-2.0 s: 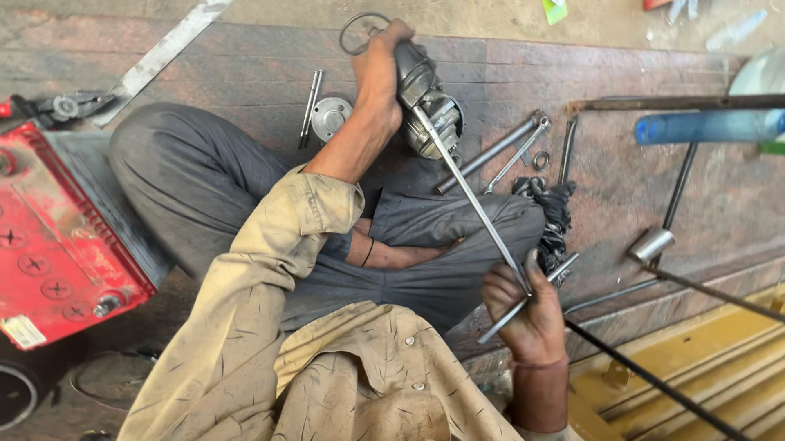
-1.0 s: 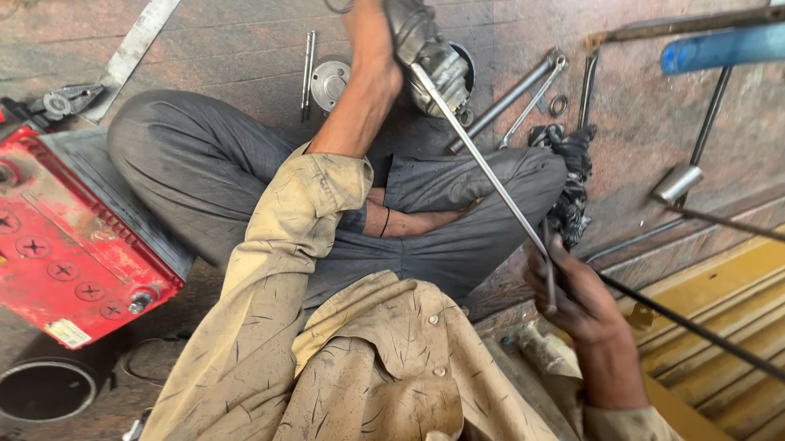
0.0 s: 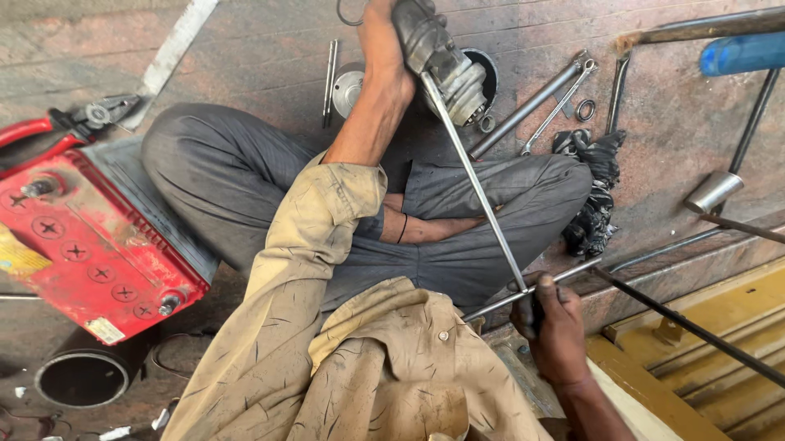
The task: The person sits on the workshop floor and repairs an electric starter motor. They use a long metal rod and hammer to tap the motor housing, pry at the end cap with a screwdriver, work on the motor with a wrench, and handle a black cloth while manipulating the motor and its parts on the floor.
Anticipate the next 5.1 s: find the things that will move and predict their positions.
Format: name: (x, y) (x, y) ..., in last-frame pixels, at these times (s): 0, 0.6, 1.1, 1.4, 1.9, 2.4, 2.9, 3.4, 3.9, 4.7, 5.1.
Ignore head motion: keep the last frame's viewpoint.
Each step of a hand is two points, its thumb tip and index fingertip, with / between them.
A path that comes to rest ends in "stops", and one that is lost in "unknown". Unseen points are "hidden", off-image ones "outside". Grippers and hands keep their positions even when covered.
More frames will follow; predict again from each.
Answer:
starter motor with solenoid: (439, 59) (444, 69) (437, 83) (428, 85) (420, 94) (410, 102) (410, 104) (408, 107) (405, 100) (400, 92) (406, 100)
long T-handle socket wrench: (480, 192) (500, 201) (511, 200) (482, 197) (470, 215) (495, 231) (485, 226) (500, 202) (496, 193) (493, 194) (494, 203)
left hand: outside/(419, 3) (407, 5)/(426, 13) (407, 17)/(418, 24) (397, 24)/(406, 26) (398, 32)/(405, 36) (379, 44)/(386, 46) (374, 47)/(385, 48) (368, 48)/(385, 55) (364, 44)/(374, 48) (365, 38)/(380, 47) (374, 45)/(381, 47)
right hand: (549, 277)/(532, 295) (577, 279)/(572, 264) (539, 272)/(566, 256) (519, 265)/(520, 243) (522, 279)/(516, 276) (532, 296)/(531, 264) (550, 287)/(528, 255) (561, 267)/(546, 238) (562, 250)/(547, 225) (537, 242)/(533, 232) (556, 250)/(559, 269)

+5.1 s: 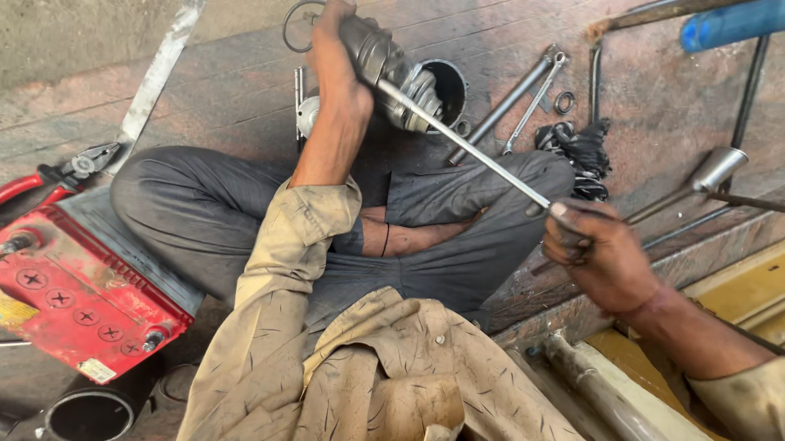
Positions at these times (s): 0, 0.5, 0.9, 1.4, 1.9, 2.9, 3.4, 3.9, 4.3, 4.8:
starter motor with solenoid: (386, 69) (385, 97) (387, 98) (372, 96) (369, 91) (339, 86) (325, 79) (308, 52) (383, 67) (504, 73)
long T-handle socket wrench: (488, 162) (516, 196) (507, 194) (496, 184) (510, 173) (481, 192) (448, 193) (611, 113) (599, 171) (620, 174)
left hand: (346, 9)/(354, 15) (351, 26)/(362, 27) (351, 28)/(361, 34) (339, 25)/(347, 26) (330, 21)/(342, 26) (289, 8)/(304, 13) outside/(293, 6) (302, 6)/outside (411, 39)/(389, 33) (536, 67)/(520, 37)
right hand: (560, 204)/(565, 225) (580, 268)/(578, 240) (569, 255)/(566, 230) (563, 249)/(536, 259) (644, 243)/(661, 212) (536, 259)/(545, 236) (500, 266)/(505, 255) (620, 179)/(629, 183) (582, 224)/(606, 201) (581, 146)/(601, 122)

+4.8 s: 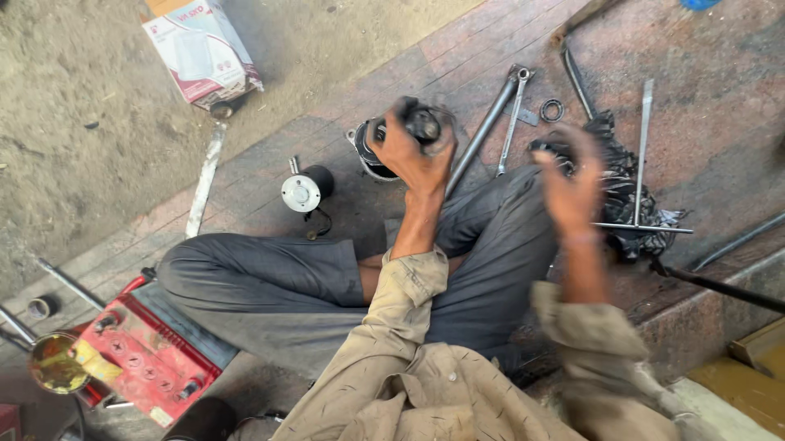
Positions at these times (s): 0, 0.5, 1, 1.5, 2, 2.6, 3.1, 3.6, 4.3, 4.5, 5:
starter motor with solenoid: (415, 127) (420, 139) (411, 152) (412, 154) (411, 148) (413, 139) (406, 128) (401, 121) (403, 99) (393, 102) (395, 111)
black patterned cloth: (616, 190) (616, 190) (616, 190) (616, 190) (616, 190) (608, 164) (620, 167) (542, 151) (482, 135) (478, 136) (472, 143)
left hand: (441, 114)/(412, 100) (422, 171)/(384, 109) (421, 182)/(382, 146) (422, 187)/(380, 150) (418, 188)/(373, 142) (403, 194)/(384, 121) (412, 182)/(375, 110) (391, 167)/(368, 108) (369, 140)/(357, 94) (368, 134)/(361, 92) (380, 153)/(359, 96)
right hand: (539, 158)/(554, 132) (499, 121)/(442, 105) (474, 133)/(448, 108) (516, 109)/(487, 92) (651, 174)/(643, 175) (656, 139)/(660, 132) (641, 109)/(638, 110) (440, 168)/(448, 161) (332, 162)/(347, 102) (339, 182)/(345, 125) (376, 191)/(380, 144)

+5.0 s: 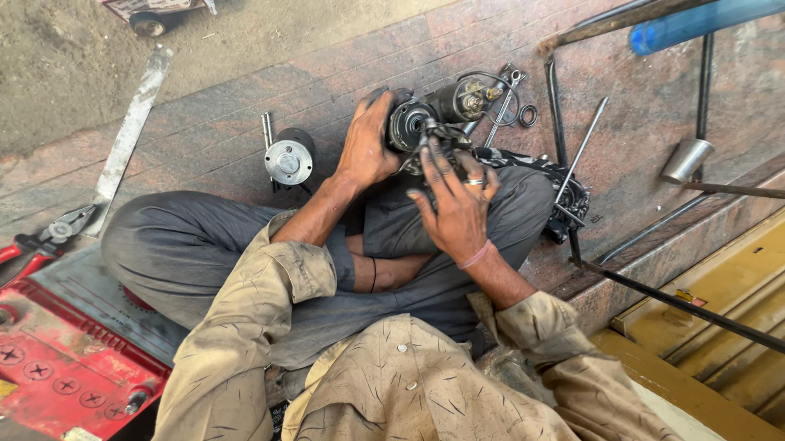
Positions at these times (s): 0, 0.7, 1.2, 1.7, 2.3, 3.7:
starter motor with solenoid: (432, 116) (434, 121) (432, 125) (429, 132) (427, 133) (419, 128)
black patterned cloth: (478, 153) (482, 162) (503, 167) (491, 170) (562, 196) (550, 196)
left hand: (405, 151)/(402, 94) (412, 162)/(411, 101) (407, 163)/(403, 105) (407, 168)/(402, 115) (404, 167)/(406, 113) (402, 161)/(402, 105)
right hand: (410, 191)/(426, 148) (444, 168)/(454, 143) (436, 169)/(451, 102) (498, 173)/(512, 147) (657, 244)/(677, 245) (501, 254)/(509, 239)

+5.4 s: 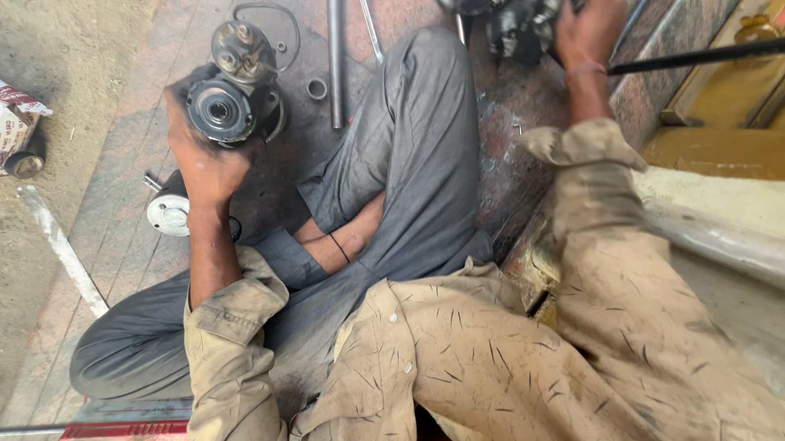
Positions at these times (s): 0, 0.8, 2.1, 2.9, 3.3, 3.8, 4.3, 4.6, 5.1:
starter motor with solenoid: (228, 93) (230, 84) (235, 26) (228, 22) (226, 21) (224, 19) (226, 18) (219, 17) (217, 17)
black patterned cloth: (521, 25) outside outside stops
small flat metal scraper: hidden hidden (261, 26) (252, 23) (244, 21) (239, 17) (234, 20) (231, 24) (317, 5)
left hand: (255, 135)/(207, 85) (254, 121)/(187, 67) (264, 92)/(180, 23) (245, 82)/(170, 16) (254, 80)/(169, 16) (246, 80)/(167, 14) (247, 80)/(167, 14) (240, 82)/(162, 14) (246, 81)/(156, 12)
right hand: outside (465, 18)/(490, 9) (280, 32)/(278, 23) (269, 38)/(262, 28) (260, 36)/(256, 29) (258, 31)/(242, 22) (257, 31)/(239, 23) (248, 27)/(237, 23) (332, 18)/(325, 4)

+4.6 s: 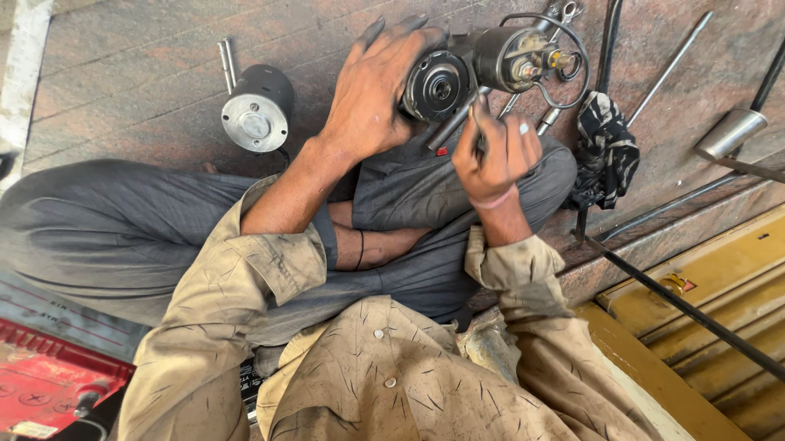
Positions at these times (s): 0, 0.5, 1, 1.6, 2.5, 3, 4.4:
small flat metal scraper: (476, 92) (531, 130) (491, 114) (488, 148) (491, 100) (483, 103) (486, 107)
right hand: (482, 103)/(486, 101) (532, 147)/(537, 137) (490, 127)/(498, 128) (497, 151)/(509, 135) (493, 111)/(499, 113) (481, 129)/(488, 128) (485, 132)/(490, 117)

